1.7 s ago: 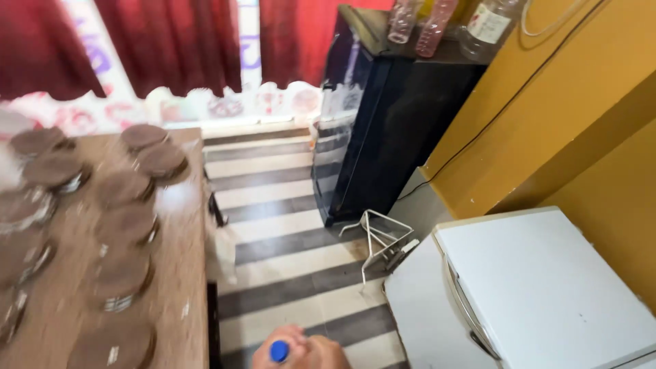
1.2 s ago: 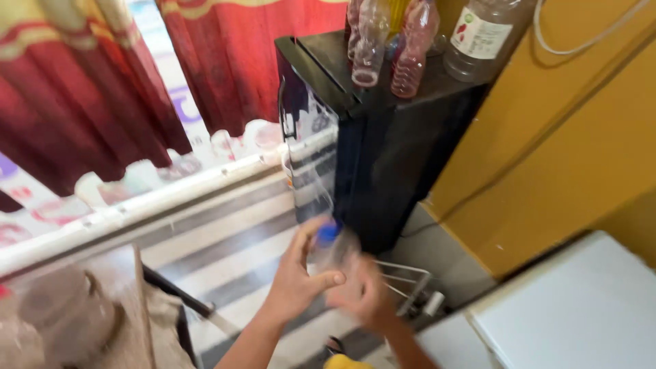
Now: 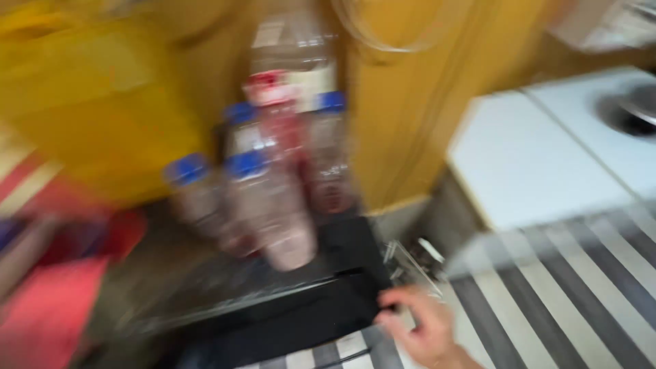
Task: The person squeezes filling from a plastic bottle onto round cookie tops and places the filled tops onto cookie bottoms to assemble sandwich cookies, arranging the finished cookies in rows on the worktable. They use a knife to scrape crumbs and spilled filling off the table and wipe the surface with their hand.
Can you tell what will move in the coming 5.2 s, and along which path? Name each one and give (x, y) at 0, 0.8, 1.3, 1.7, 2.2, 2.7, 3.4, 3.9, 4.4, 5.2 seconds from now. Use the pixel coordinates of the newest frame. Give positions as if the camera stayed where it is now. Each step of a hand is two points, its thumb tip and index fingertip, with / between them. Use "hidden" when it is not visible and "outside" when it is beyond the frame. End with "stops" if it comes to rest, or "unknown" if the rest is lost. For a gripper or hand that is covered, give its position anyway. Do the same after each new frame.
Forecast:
syrup bottle with blue label: (56, 238) outside outside outside outside outside outside outside outside outside
right hand: (382, 316)/(389, 297) outside outside outside outside outside outside outside outside outside

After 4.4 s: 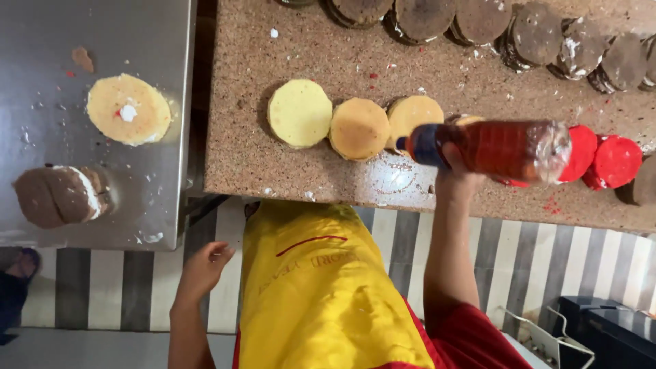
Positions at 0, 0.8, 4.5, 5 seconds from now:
syrup bottle with blue label: (487, 150) (431, 102) outside outside
left hand: (232, 251)/(225, 244) (211, 301)/(215, 301) unknown
right hand: (446, 147)/(478, 121) (386, 106)/(417, 76) outside outside

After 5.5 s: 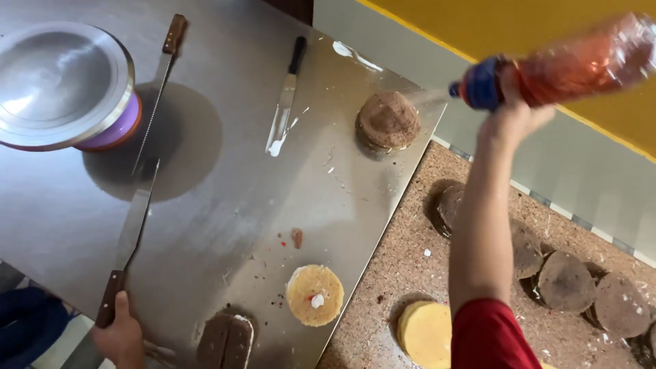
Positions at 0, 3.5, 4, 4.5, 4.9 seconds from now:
syrup bottle with blue label: (554, 70) outside outside hidden hidden
black-handled palette knife: (286, 96) hidden hidden outside outside
left hand: (122, 296)/(118, 302) outside unknown
right hand: (501, 82)/(526, 69) outside outside unknown

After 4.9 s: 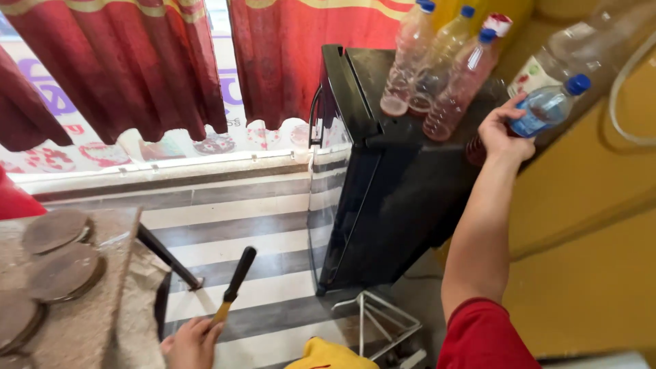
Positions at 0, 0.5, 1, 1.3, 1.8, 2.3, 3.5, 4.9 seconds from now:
black-handled palette knife: (228, 300) (236, 257) (229, 221) (123, 217) (17, 208) outside (53, 217) (93, 221)
chocolate sandwich cake: (56, 231) (56, 231) (56, 231) (56, 231) (56, 231) (56, 231) outside outside
left hand: (220, 324)/(215, 325) (230, 280)/(226, 282) (214, 232)/(214, 230) (123, 213)/(123, 213) outside outside outside (55, 235)/(51, 251)
right hand: (536, 120)/(529, 97) (497, 91)/(474, 85) unknown

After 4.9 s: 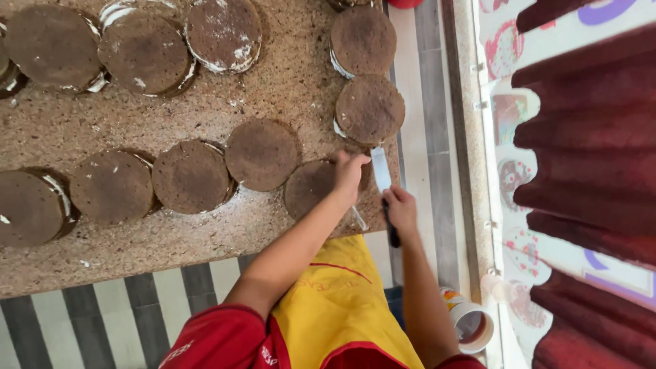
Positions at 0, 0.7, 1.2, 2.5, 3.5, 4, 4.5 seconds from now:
black-handled palette knife: (385, 193) (351, 247) (390, 246) (315, 142) (308, 129) (270, 93) (309, 114)
chocolate sandwich cake: (313, 190) (319, 190) (386, 172) stops
chocolate sandwich cake: (262, 154) (262, 154) (262, 154) (261, 196) stops
cream-speckled chocolate sandwich cake: (223, 33) (223, 33) (223, 33) (223, 33) (219, 17) (237, 1) outside
left hand: (368, 156)/(352, 142) (340, 232)/(332, 203) (369, 202)/(350, 187) (287, 191)/(286, 182) (230, 40)/(229, 22) (245, 14)/outside outside
right hand: (387, 193)/(382, 198) (353, 248)/(351, 255) (389, 243)/(384, 248) (311, 161)/(317, 161) (321, 149)/(322, 140) (272, 89)/(267, 86) (296, 145)/(303, 133)

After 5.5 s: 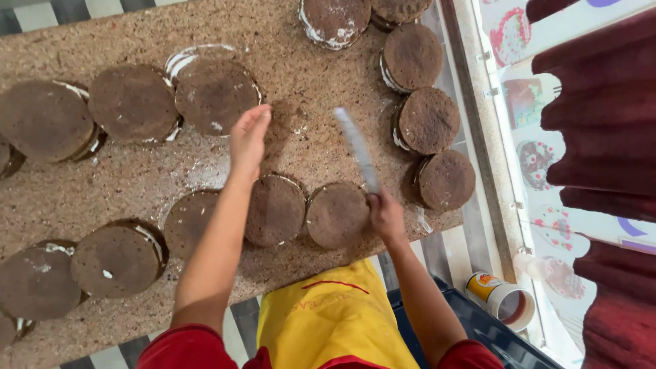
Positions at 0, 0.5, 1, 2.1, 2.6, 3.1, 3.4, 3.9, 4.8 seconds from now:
black-handled palette knife: (364, 169) (422, 261) (387, 230) (313, 162) (259, 163) (364, 224) (382, 232) (337, 256) (399, 274)
chocolate sandwich cake: (338, 215) (340, 208) (348, 173) (353, 76) stops
chocolate sandwich cake: (216, 96) (216, 96) (216, 96) (216, 96) (205, 88) (326, 155) (363, 144) (369, 147) (369, 147)
chocolate sandwich cake: (275, 210) (275, 210) (275, 210) (275, 210) (275, 210) (275, 210) (275, 210) (272, 208) (389, 197)
left hand: (266, 114)/(267, 108) (354, 241)/(354, 215) (371, 198)/(365, 171) (223, 119)/(216, 100) (217, 116)/(218, 97) (331, 194)/(330, 171) (355, 175)/(340, 153) (299, 232)/(285, 211) (382, 223)/(356, 202)
right hand: (380, 194)/(382, 187) (445, 280)/(444, 276) (388, 234)/(384, 238) (335, 195)/(335, 185) (263, 166)/(261, 165) (367, 230)/(368, 226) (390, 243)/(387, 250) (347, 265)/(346, 261) (398, 308)/(404, 291)

